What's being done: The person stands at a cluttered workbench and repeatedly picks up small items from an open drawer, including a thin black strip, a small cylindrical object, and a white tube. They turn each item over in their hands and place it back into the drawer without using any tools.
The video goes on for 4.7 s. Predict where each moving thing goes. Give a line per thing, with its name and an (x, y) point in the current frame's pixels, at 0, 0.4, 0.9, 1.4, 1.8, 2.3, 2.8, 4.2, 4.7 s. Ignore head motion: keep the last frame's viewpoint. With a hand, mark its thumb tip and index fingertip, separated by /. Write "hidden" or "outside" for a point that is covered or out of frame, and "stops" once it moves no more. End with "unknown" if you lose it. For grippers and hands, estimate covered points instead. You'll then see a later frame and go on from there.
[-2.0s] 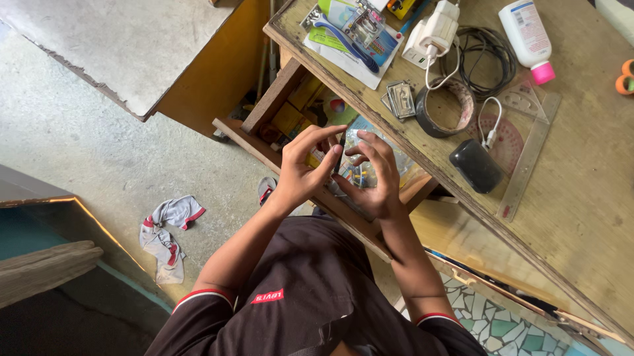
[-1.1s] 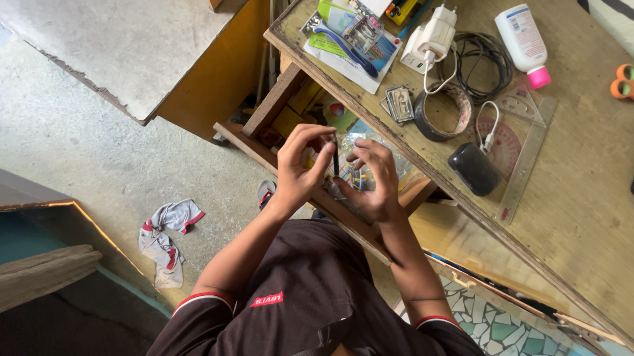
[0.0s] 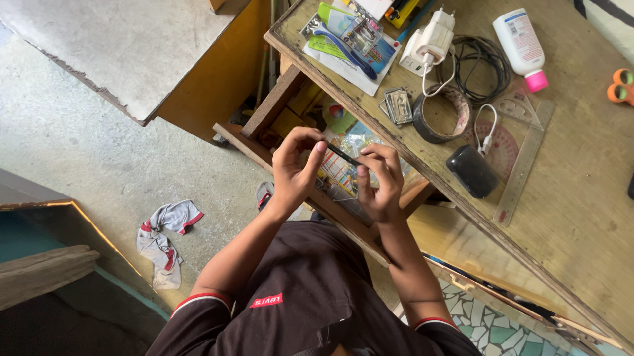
short black pencil-like stick: (343, 155) (341, 153) (329, 166) (351, 160) (350, 155) (349, 154) (340, 162) (338, 158) (344, 152)
left hand: (323, 145)/(321, 137) (323, 147)/(322, 137) (330, 151)/(328, 142) (335, 151)/(331, 144) (327, 146)/(326, 145) (326, 147)/(325, 144) (325, 147)/(322, 142) (334, 153)/(330, 128) (335, 152)/(333, 125)
right hand: (360, 164)/(359, 160) (353, 160)/(352, 155) (328, 182)/(334, 166) (359, 174)/(360, 168) (365, 164)/(372, 155) (361, 162)/(364, 151) (351, 169)/(351, 169) (342, 171)/(342, 170) (356, 170)/(352, 174)

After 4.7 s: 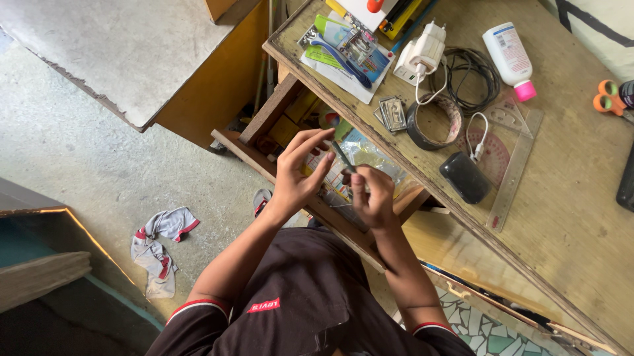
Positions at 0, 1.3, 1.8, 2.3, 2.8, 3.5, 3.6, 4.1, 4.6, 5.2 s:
short black pencil-like stick: (342, 156) (343, 165) (350, 165) (345, 162) (349, 165) (352, 165) (352, 165) (351, 165) (347, 166) (353, 162)
left hand: (333, 156)/(332, 130) (337, 165)/(329, 148) (341, 164)/(320, 164) (349, 175)/(335, 170) (355, 177)/(339, 169) (351, 172)/(342, 169) (351, 173)/(341, 170) (352, 174)/(339, 172) (351, 173)/(330, 167) (350, 167)/(348, 162)
right hand: (354, 174)/(350, 178) (342, 167)/(345, 164) (350, 169)/(355, 154) (328, 185)/(360, 146) (333, 180)/(361, 146) (332, 181)/(362, 148) (333, 181)/(362, 148) (332, 184)/(362, 148) (334, 182)/(357, 150) (336, 180)/(364, 146)

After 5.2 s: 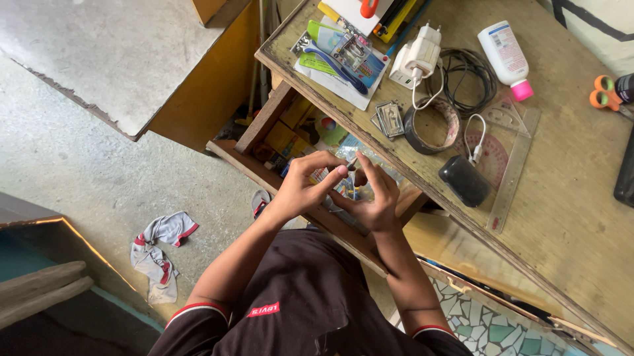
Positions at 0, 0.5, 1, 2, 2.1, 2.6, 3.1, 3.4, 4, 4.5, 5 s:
short black pencil-like stick: (349, 167) (340, 165) (326, 149) (346, 165) (342, 170) (325, 183) (333, 181) (337, 185) (347, 186) (346, 183) (352, 177)
left hand: (346, 172)/(344, 167) (344, 170)/(335, 165) (334, 162)/(333, 157) (337, 166)/(338, 157) (335, 166)/(336, 157) (334, 163)/(330, 143) (337, 163)/(344, 166) (340, 167)/(334, 179) (348, 178)/(340, 182) (344, 181)/(352, 167) (346, 180)/(352, 160)
right hand: (333, 185)/(359, 151) (329, 187)/(353, 152) (343, 179)/(346, 171) (351, 171)/(351, 158) (342, 175)/(339, 165) (324, 202)/(326, 187) (333, 197)/(337, 185) (340, 193)/(339, 175) (347, 172)/(347, 162) (338, 184)/(343, 173) (359, 184)/(351, 182)

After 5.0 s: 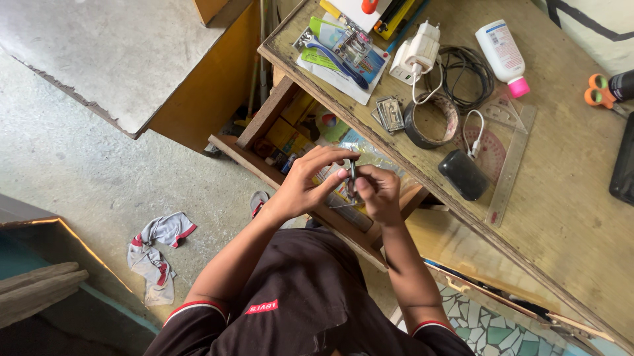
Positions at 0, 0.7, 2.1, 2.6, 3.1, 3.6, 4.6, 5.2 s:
short black pencil-like stick: (353, 172) (346, 156) (333, 180) (330, 170) (347, 183) (348, 166) (344, 162) (342, 161)
left hand: (347, 174)/(353, 155) (345, 170)/(345, 163) (341, 167)/(338, 157) (330, 156)/(326, 147) (337, 162)/(327, 164) (330, 157)/(325, 146) (331, 158)/(331, 139) (327, 158)/(327, 141)
right hand: (358, 179)/(351, 178) (348, 190)/(345, 166) (346, 186)/(340, 160) (335, 185)/(346, 166) (349, 190)/(354, 179) (352, 174)/(356, 168) (351, 177)/(350, 186) (351, 171)/(345, 175)

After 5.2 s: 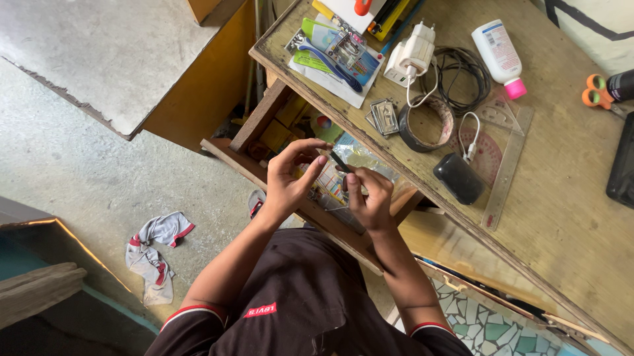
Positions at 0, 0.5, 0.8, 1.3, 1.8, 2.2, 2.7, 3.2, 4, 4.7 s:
short black pencil-like stick: (340, 162) (341, 171) (337, 169) (338, 165) (332, 166) (327, 162) (338, 165) (340, 174) (331, 154) (329, 155)
left hand: (325, 160)/(324, 142) (329, 165)/(322, 150) (320, 163)/(311, 147) (334, 166)/(326, 136) (332, 166)/(327, 138) (330, 163)/(325, 137) (338, 172)/(336, 148) (338, 168)/(338, 154) (329, 159)/(328, 148) (332, 159)/(328, 130)
right hand: (350, 173)/(344, 176) (348, 180)/(345, 176) (344, 178)/(346, 168) (344, 179)/(341, 177) (332, 189)/(334, 184) (327, 187)/(339, 166) (322, 192)/(350, 148) (328, 189)/(358, 150) (336, 184)/(355, 151) (327, 185)/(338, 167)

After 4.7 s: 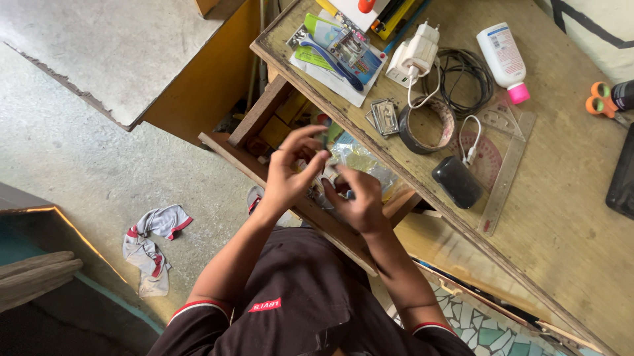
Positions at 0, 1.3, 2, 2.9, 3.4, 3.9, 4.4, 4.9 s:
short black pencil-like stick: (324, 151) (341, 155) (327, 160) (332, 168) (341, 168) (322, 166) (327, 166) (328, 171)
left hand: (327, 156)/(324, 126) (333, 160)/(334, 148) (329, 159)/(325, 132) (332, 175)/(339, 145) (336, 176)/(334, 167) (325, 165)/(320, 136) (315, 156)/(313, 140) (306, 164)/(303, 156)
right hand: (322, 181)/(332, 164) (340, 181)/(363, 152) (332, 182)/(341, 165) (318, 186)/(350, 145) (330, 174)/(359, 146) (332, 177)/(336, 167) (337, 175)/(343, 172) (346, 179)/(351, 176)

